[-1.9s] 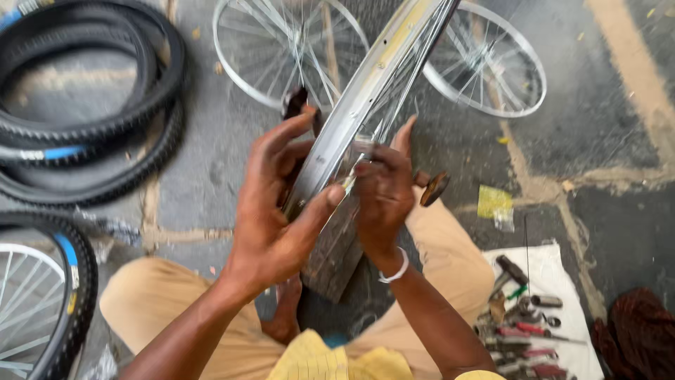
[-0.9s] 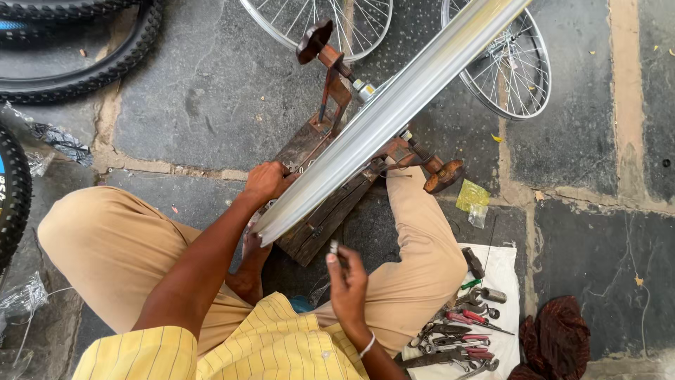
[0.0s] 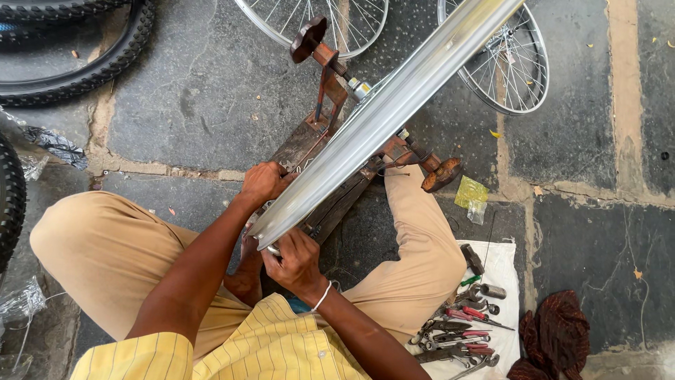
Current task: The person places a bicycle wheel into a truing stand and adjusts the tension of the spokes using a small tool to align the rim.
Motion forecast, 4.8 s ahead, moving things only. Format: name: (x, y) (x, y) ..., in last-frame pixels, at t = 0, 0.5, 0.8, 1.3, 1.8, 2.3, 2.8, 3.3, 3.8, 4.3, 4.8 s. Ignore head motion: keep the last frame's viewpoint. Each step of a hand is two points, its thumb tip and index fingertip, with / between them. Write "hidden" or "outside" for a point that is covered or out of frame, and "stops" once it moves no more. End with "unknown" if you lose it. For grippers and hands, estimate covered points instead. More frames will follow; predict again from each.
silver spoked bicycle wheel with yellow rim label: (378, 110) (378, 110) (378, 110) (378, 110) (378, 110) (378, 110) (380, 114) (391, 136) (397, 130) (410, 128) (414, 133)
small round metal spoke key: (273, 249) (284, 269) (275, 263) (290, 235) (278, 243) (288, 249) hidden hidden hidden (352, 203) (359, 189)
left hand: (298, 176)/(286, 178) (290, 175)/(286, 176) (286, 176)/(287, 174) (285, 174)/(285, 178) (284, 171)/(282, 173) (282, 169)/(280, 170) (258, 200)/(255, 220) (328, 243)/(309, 192) (346, 228)/(333, 173) (352, 225)/(326, 157) (347, 230)/(329, 179)
right hand: (265, 242)/(278, 243) (256, 262)/(286, 269) (254, 249)/(281, 266) (283, 233)/(296, 233) (270, 236)/(281, 232) (273, 250)/(286, 240) (296, 233)/(302, 214) (317, 206)/(328, 174) (352, 192)/(358, 135) (325, 189)/(352, 168) (337, 204)/(333, 161)

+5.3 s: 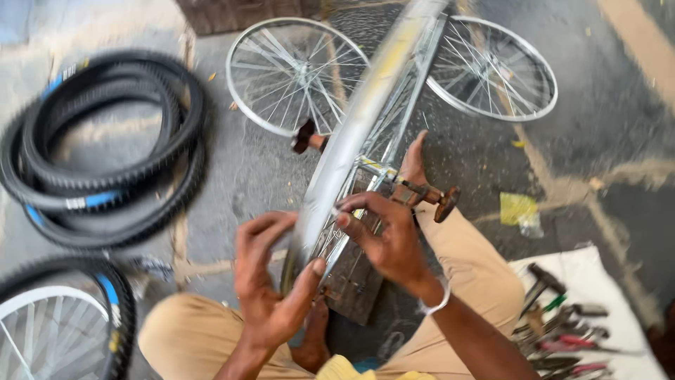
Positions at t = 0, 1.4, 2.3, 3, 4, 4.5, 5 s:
silver spoked bicycle wheel with yellow rim label: (365, 153) (372, 159) (365, 148) (364, 144) (378, 166) (375, 162) (378, 155)
small round metal spoke key: (340, 214) (335, 212) hidden (348, 206) (362, 199) (351, 209) (353, 198)
left hand: (321, 259)/(291, 216) (329, 244)/(305, 193) (321, 259)/(312, 214) (332, 249)/(314, 193) (358, 231)/(335, 177) (337, 245)/(320, 192) (339, 241)/(327, 203)
right hand: (342, 214)/(344, 203) (336, 210)/(337, 193) (327, 228)/(300, 198) (336, 219)/(344, 191) (340, 190)/(351, 173) (344, 231)/(339, 189) (339, 217)/(314, 194)

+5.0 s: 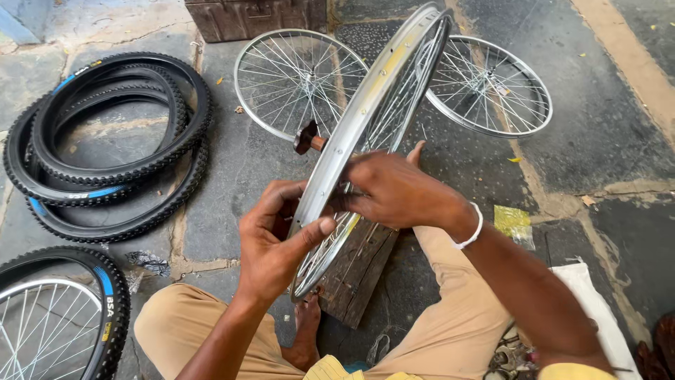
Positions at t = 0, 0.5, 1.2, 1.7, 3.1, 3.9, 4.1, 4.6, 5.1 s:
silver spoked bicycle wheel with yellow rim label: (369, 150) (365, 168) (352, 159) (355, 159) (355, 159) (354, 162) (344, 149) stops
small round metal spoke key: (346, 189) (348, 180) (367, 266) (363, 273) (300, 284) (302, 263) (303, 256) (305, 231) (328, 214)
left hand: (332, 224)/(322, 192) (342, 207)/(329, 167) (298, 225)/(295, 225) (308, 235)/(306, 235) (307, 237)/(305, 237) (264, 247)/(280, 270) (279, 282)/(256, 247) (295, 248)/(283, 211) (283, 245)/(258, 198)
right hand: (334, 206)/(312, 186) (329, 188)/(338, 161) (367, 271)/(368, 273) (362, 274)/(364, 277) (293, 281)/(302, 282) (297, 268)/(300, 245) (295, 256)/(284, 233) (278, 238)/(299, 207) (315, 214)/(317, 201)

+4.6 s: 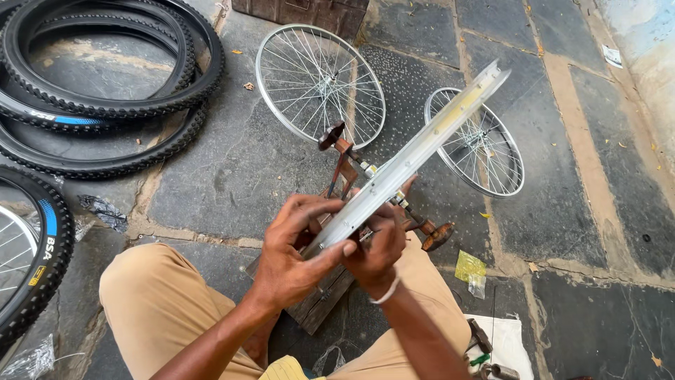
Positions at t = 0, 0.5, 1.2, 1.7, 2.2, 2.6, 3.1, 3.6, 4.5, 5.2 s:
silver spoked bicycle wheel with yellow rim label: (397, 171) (395, 168) (386, 176) (395, 178) (397, 168) (397, 174) (397, 177) (390, 173) (389, 179) (384, 182)
small round metal spoke key: (365, 234) (378, 223) hidden hidden hidden hidden (372, 216) hidden hidden hidden
left hand: (349, 247)/(338, 208) (351, 243)/(340, 192) (349, 235)/(343, 195) (356, 245)/(350, 206) (348, 249)/(347, 207) (345, 256)/(349, 213) (358, 245)/(353, 197) (323, 207)/(355, 189) (341, 220)/(339, 192) (335, 207)/(332, 203)
right hand: (337, 234)/(363, 210) (366, 219)/(371, 208) (365, 220)/(344, 186) (367, 232)/(345, 202) (367, 230)/(346, 209) (360, 236)/(342, 227) (359, 202)/(375, 192) (389, 198)/(377, 184) (345, 229)/(364, 202) (355, 215)/(358, 195)

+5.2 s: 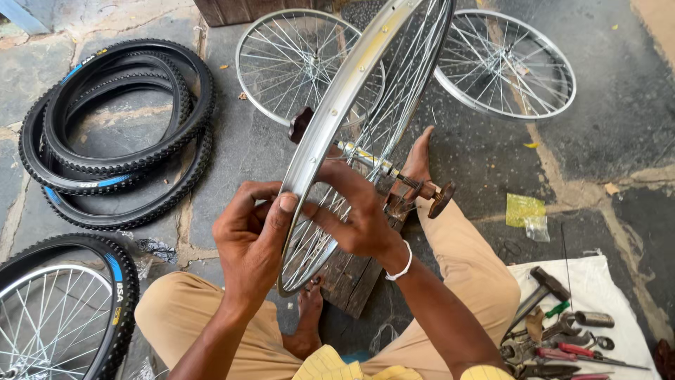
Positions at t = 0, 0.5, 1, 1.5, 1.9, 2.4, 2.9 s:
silver spoked bicycle wheel with yellow rim label: (369, 148) (367, 145) (370, 146) (372, 144) (361, 153) (364, 164) (364, 164)
small round metal spoke key: hidden (314, 199) (338, 196) (358, 193) (371, 192) (347, 251) (345, 246)
left hand: (287, 200)/(290, 196) (286, 202)/(284, 183) (290, 206)/(285, 189) (292, 202)/(290, 195) (272, 213)/(264, 192) (270, 261)/(277, 265) (309, 289)/(304, 282)
right hand: (300, 206)/(296, 183) (317, 206)/(325, 184) (311, 215)/(315, 185) (312, 193)/(299, 180) (371, 210)/(374, 196) (343, 256)/(346, 250) (342, 254)/(345, 246)

